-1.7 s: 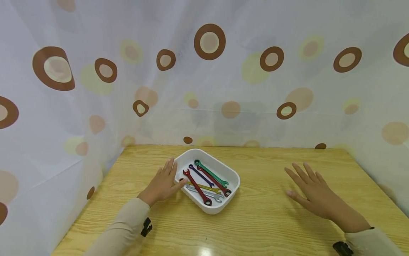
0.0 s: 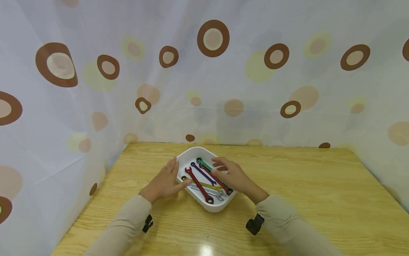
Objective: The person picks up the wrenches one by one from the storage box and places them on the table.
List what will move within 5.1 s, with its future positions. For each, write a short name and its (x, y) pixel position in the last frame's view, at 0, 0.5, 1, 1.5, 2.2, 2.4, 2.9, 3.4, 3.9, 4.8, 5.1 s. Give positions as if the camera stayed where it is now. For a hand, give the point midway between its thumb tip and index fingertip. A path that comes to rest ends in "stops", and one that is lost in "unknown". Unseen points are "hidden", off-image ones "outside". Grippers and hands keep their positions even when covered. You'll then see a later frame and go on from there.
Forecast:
large red ratchet wrench: (199, 185) (199, 185) (199, 185) (198, 183) (199, 183) (199, 183) (199, 183) (199, 184) (202, 181) (226, 167) (248, 166)
right hand: (215, 163) (202, 170) (201, 175) (203, 180) (204, 184) (205, 183) (204, 181) (204, 182) (204, 178) (227, 160) (247, 159)

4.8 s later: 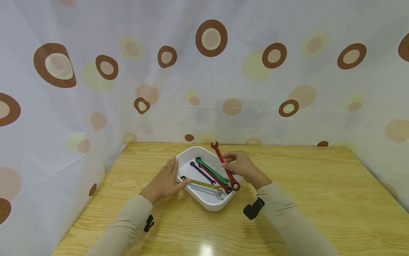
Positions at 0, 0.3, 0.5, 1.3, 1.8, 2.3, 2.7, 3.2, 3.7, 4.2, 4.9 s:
large red ratchet wrench: (225, 166) (246, 164) (255, 169) (258, 181) (257, 181) (257, 182) (258, 182) (257, 182) (255, 178) stops
right hand: (226, 159) (246, 158) (255, 164) (260, 175) (260, 175) (259, 175) (260, 175) (260, 175) (260, 169) (244, 156) (216, 164)

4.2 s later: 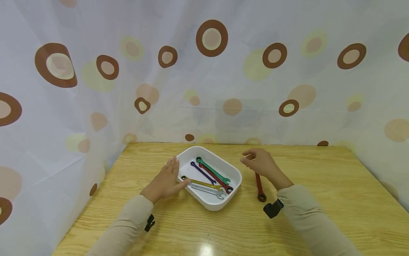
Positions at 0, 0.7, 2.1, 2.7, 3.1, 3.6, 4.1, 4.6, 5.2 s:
green ratchet wrench: (213, 171) (213, 171) (209, 176) (209, 176) (209, 176) (209, 177) (208, 173) (224, 162) (268, 169)
right hand: (245, 156) (216, 164) (215, 172) (215, 174) (215, 174) (215, 176) (213, 170) (227, 159) (268, 164)

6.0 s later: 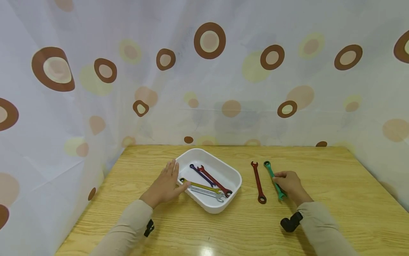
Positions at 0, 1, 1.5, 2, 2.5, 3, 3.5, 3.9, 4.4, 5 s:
right hand: (276, 175) (275, 176) (275, 177) (275, 177) (275, 176) (265, 164) (231, 161) (212, 169) (203, 175) (203, 180)

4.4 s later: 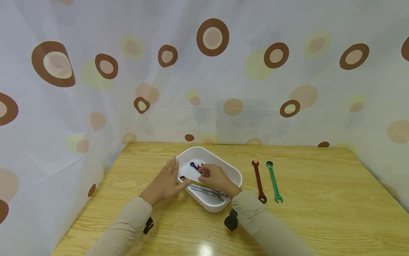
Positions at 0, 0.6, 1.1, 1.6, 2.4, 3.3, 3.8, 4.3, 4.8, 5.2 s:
gold ratchet wrench: (201, 184) (201, 184) (200, 184) (200, 185) (201, 185) (204, 181) (213, 173) (250, 165) (286, 175) (291, 183)
right hand: (204, 173) (203, 179) (204, 180) (203, 182) (203, 184) (206, 178) (212, 167) (248, 159) (284, 169) (290, 175)

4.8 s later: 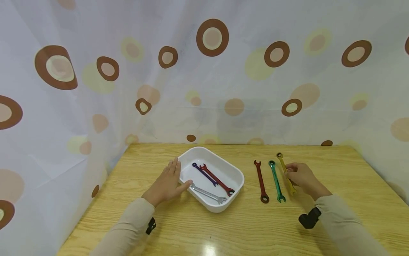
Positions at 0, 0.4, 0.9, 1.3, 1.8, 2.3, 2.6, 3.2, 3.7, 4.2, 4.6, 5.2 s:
gold ratchet wrench: (287, 174) (293, 182) stops
right hand: (286, 168) (292, 175) (294, 175) (295, 176) (295, 176) (289, 169) (271, 162) (241, 173) (237, 177) (236, 177) unknown

